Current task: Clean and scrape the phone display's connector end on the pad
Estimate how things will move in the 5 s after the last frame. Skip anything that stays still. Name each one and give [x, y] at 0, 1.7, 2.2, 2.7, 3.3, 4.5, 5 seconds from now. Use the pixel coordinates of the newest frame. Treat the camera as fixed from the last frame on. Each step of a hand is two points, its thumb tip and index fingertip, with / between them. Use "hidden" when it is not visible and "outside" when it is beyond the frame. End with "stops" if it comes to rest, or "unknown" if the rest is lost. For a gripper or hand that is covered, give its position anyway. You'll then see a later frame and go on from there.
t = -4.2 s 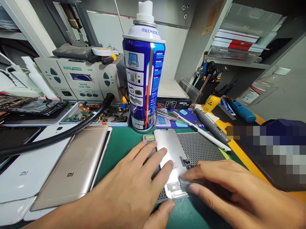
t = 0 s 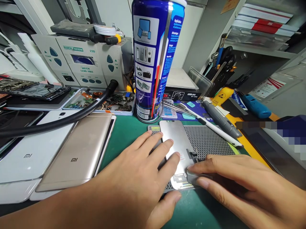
silver-backed phone display with flex cable: [178, 154] [178, 154] [178, 154] [179, 155] [178, 155] [179, 151] [189, 155]
left hand: [181, 189]/[180, 158] [180, 188]/[179, 159] [181, 190]/[179, 161] [181, 191]/[179, 155] [183, 195]/[182, 156] [162, 176]/[174, 157] unknown

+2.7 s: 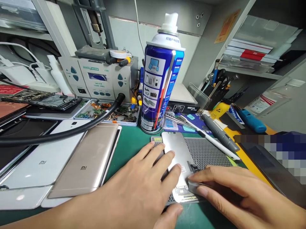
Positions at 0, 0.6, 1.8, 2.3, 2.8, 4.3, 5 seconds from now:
silver-backed phone display with flex cable: [180, 166] [179, 166] [180, 162] [189, 167] [183, 166] stops
left hand: [182, 203]/[180, 166] [184, 208]/[183, 168] [163, 188]/[175, 168] unknown
right hand: [199, 196]/[191, 180] [199, 189]/[188, 178] [205, 193]/[186, 181] [208, 195]/[182, 175] [212, 197]/[184, 179] [192, 179]/[194, 187] [193, 179]/[192, 184]

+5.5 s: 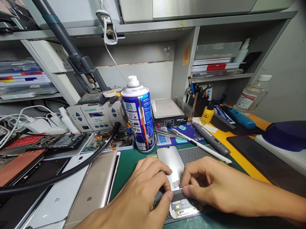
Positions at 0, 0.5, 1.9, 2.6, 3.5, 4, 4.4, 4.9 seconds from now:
metal tweezers: [167, 134] [167, 134] [167, 134] [167, 136] [183, 135] [200, 170] [219, 214] [215, 201]
left hand: [166, 189]/[172, 197] [168, 192]/[177, 194] [168, 196]/[177, 193] [171, 200]/[176, 193] [168, 205]/[174, 197] [169, 205]/[174, 196] [170, 206]/[172, 199] [172, 207]/[172, 199]
right hand: [186, 192]/[187, 199] [186, 192]/[187, 200] [195, 126]/[193, 129] [180, 140]/[180, 142] [190, 131]/[190, 136] [189, 172]/[201, 189] [203, 209]/[196, 221] [176, 219]/[180, 205]

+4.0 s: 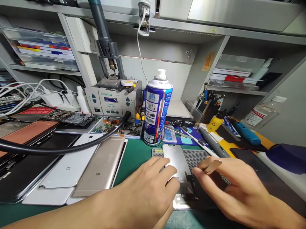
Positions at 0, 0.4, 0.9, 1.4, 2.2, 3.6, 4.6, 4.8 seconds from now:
metal tweezers: [210, 168] [229, 202] [222, 194] [218, 196] [217, 197] [214, 202] [216, 205] [216, 205]
right hand: [196, 169]/[206, 186] [212, 200]/[201, 210] [182, 205]/[183, 196] [190, 192]/[186, 201] [192, 194]/[186, 203] [194, 199]/[191, 210] [192, 198]/[192, 212] [191, 197]/[191, 210]

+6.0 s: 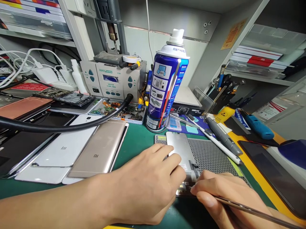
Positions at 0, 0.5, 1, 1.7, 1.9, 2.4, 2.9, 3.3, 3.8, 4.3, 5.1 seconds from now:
right hand: [208, 194]/[198, 204] [205, 195]/[199, 203] [207, 191]/[199, 204] [202, 187]/[197, 201] [204, 191]/[198, 203] [205, 191]/[199, 201] [208, 192]/[201, 205] [206, 192]/[197, 203] [206, 192]/[197, 201] [203, 189]/[195, 200] [206, 193]/[196, 202]

